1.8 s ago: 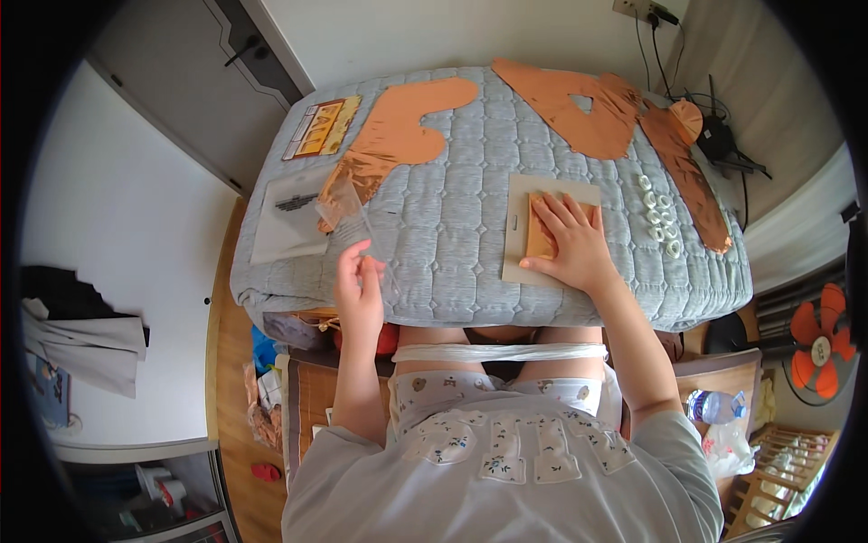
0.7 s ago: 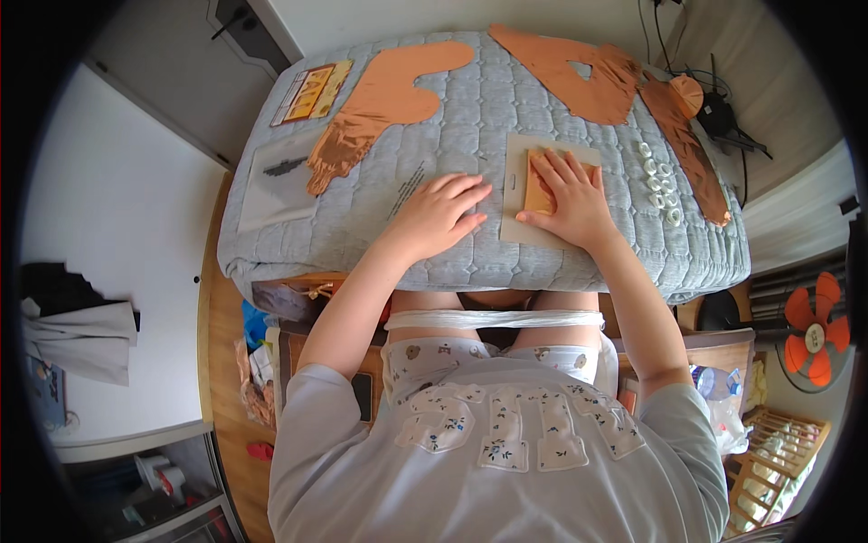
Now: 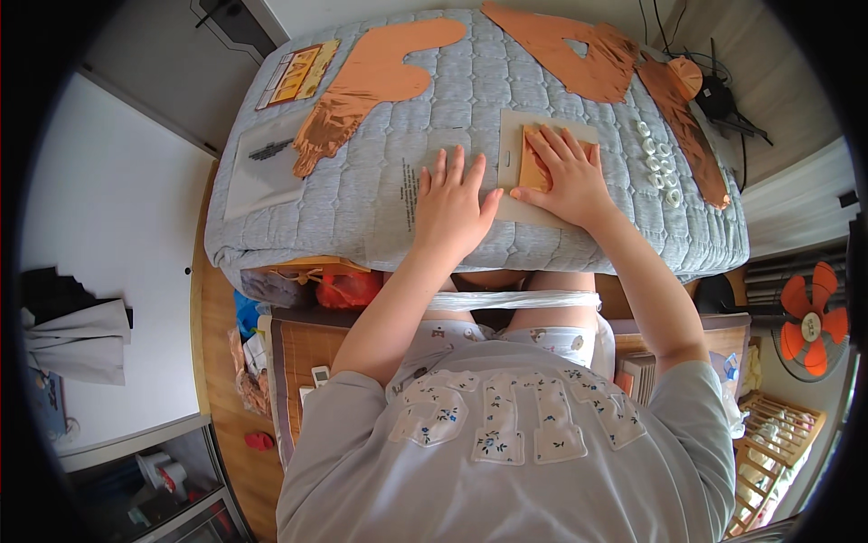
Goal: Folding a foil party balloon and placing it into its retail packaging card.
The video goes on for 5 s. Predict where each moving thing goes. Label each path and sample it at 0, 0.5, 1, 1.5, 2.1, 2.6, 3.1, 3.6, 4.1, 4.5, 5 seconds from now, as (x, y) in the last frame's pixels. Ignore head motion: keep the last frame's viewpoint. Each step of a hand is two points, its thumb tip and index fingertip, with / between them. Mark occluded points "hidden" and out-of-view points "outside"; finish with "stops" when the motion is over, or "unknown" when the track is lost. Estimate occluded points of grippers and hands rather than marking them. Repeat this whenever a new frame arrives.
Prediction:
clear plastic bag with warning text: (429, 198) (438, 195) (450, 171) (462, 164) (490, 165) (517, 167) (519, 169) (518, 169) (518, 169) (519, 170) (508, 169)
beige packaging card: (547, 170) (548, 169) (547, 171) (545, 171) (544, 171) (545, 172) (543, 172) (537, 173) (534, 172) (533, 171) (520, 169)
folded copper foil balloon: (553, 163) (553, 162) (554, 163) (552, 169) (549, 169) (555, 170) (554, 171) (546, 173) (541, 171) (540, 169) (528, 169)
left hand: (494, 192)/(477, 157) (494, 186)/(484, 151) (503, 163)/(494, 130) (515, 162)/(512, 130) (544, 167)/(538, 130) (570, 170)/(565, 135) (565, 167)/(561, 132) (540, 163)/(534, 123) (538, 181)/(529, 138) stops
right hand: (514, 195)/(535, 133) (515, 196)/(534, 133) (512, 195)/(532, 135) (532, 175)/(531, 138) (555, 168)/(552, 124) (590, 155)/(595, 117) (572, 167)/(574, 141) (568, 160)/(573, 138) (555, 157)/(566, 130) (562, 198)/(567, 168) (548, 196)/(567, 148)

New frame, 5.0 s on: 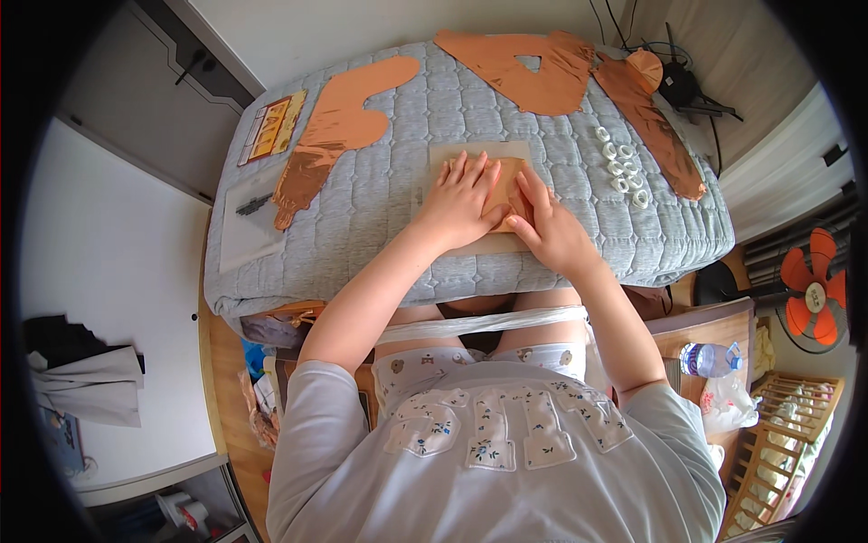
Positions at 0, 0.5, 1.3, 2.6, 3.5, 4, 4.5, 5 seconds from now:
clear plastic bag with warning text: (471, 198) (464, 201) (477, 193) (485, 191) stops
thin white straw: hidden hidden hidden (716, 140) (584, 232) (576, 209) (548, 186) hidden
left hand: (504, 209)/(492, 163) (505, 211)/(496, 163) (507, 218)/(518, 170) (513, 228)/(542, 183) (520, 206)/(535, 161) (525, 207)/(533, 144) (523, 208)/(525, 125) (517, 187)/(525, 125)
right hand: (509, 219)/(524, 168) (503, 224)/(527, 167) (508, 253)/(520, 208) (702, 156)/(705, 156) (605, 246)/(606, 240) (581, 222)/(586, 217) (565, 212)/(570, 207) (560, 205)/(568, 202)

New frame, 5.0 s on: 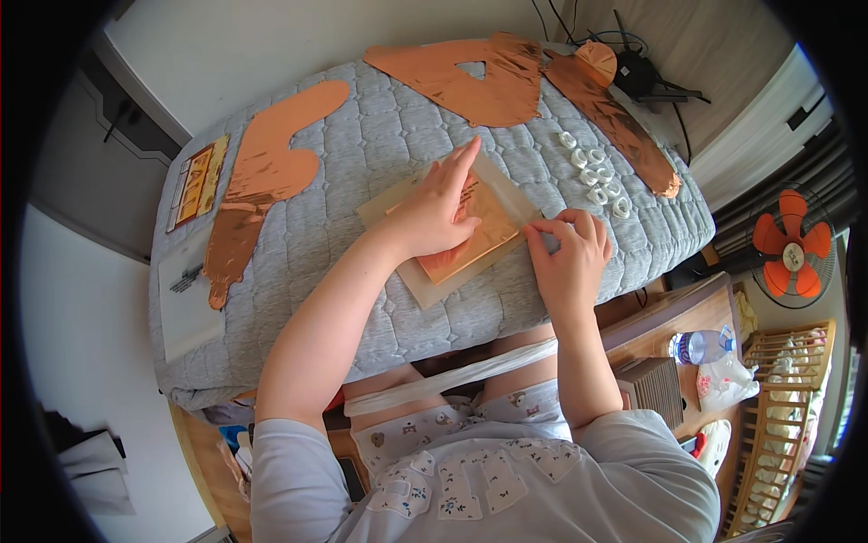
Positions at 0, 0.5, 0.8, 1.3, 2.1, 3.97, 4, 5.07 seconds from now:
left hand: (479, 218)/(480, 143) (475, 226)/(468, 174) (475, 222)/(463, 167) (477, 226)/(472, 164) (474, 204)/(479, 170) (481, 224)/(477, 159) (480, 223)/(477, 159) (480, 223)/(478, 184)
right hand: (532, 231)/(540, 226) (530, 229)/(532, 224) (515, 266)/(529, 230) (458, 325)/(468, 271) (459, 323)/(468, 271) (478, 288)/(492, 239) (481, 285)/(494, 239) (498, 264)/(509, 230)

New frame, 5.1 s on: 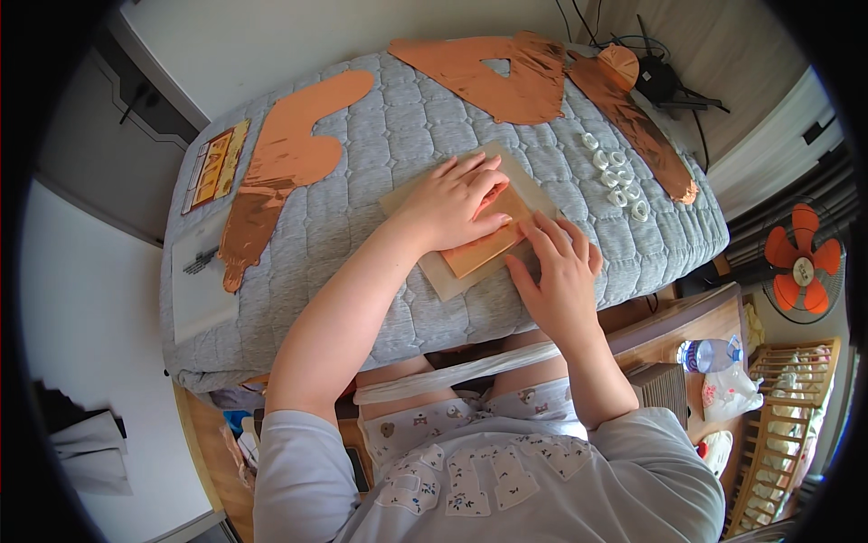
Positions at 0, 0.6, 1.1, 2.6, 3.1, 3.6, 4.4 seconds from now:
clear plastic bag with warning text: (469, 220) (472, 223) (471, 221) (474, 271) (474, 264) (473, 276) (473, 292)
beige packaging card: (472, 219) (474, 223) (472, 221) (474, 269) (474, 262) (473, 275) (473, 291)
folded copper foil balloon: (475, 221) (479, 223) hidden (475, 275) (474, 265) (474, 277) (475, 292)
left hand: (501, 218)/(500, 179) (507, 241)/(506, 168) unknown
right hand: (518, 260)/(530, 227) (476, 306)/(477, 288) (478, 312)/(480, 304) (535, 324)/(532, 296) (540, 307)/(537, 298) (542, 314)/(541, 310) (546, 346)/(547, 327)

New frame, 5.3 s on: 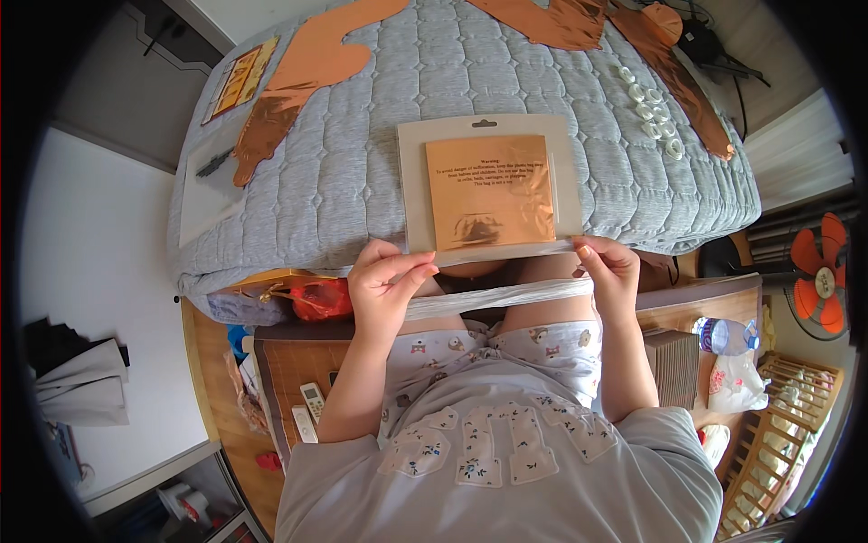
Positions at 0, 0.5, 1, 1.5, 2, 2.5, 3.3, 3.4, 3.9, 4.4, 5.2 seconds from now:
clear plastic bag with warning text: (488, 189) (490, 185) (489, 183) (488, 187) (489, 190) (486, 191) (433, 225) (429, 225) (413, 228) (422, 224) (449, 215)
beige packaging card: (488, 186) (490, 182) (489, 180) (488, 184) (488, 188) (485, 189) (433, 222) (429, 222) (413, 226) (420, 221) (447, 213)
folded copper foil balloon: (490, 191) (492, 189) (489, 187) (490, 191) (489, 195) (487, 196) (435, 229) (430, 229) (415, 232) (424, 227) (450, 219)
left hand: (433, 270)/(425, 253) (426, 258)/(426, 243) (426, 255)/(422, 239) (427, 258)/(413, 228) (419, 254)/(395, 216) (407, 253)/(394, 219) (475, 271)/(478, 266) (467, 271)/(469, 262) (431, 279)/(433, 267) (416, 276)/(418, 262) (417, 266)/(419, 269)
right hand: (576, 250)/(573, 243) (576, 247)/(577, 244) (575, 238)/(579, 243) (576, 238)/(585, 246) (578, 238)/(588, 248) (580, 237)/(584, 239) (527, 268)/(522, 265) (523, 267)/(519, 262) (516, 266)/(513, 260) (524, 257)/(522, 253) (551, 253)/(549, 247)

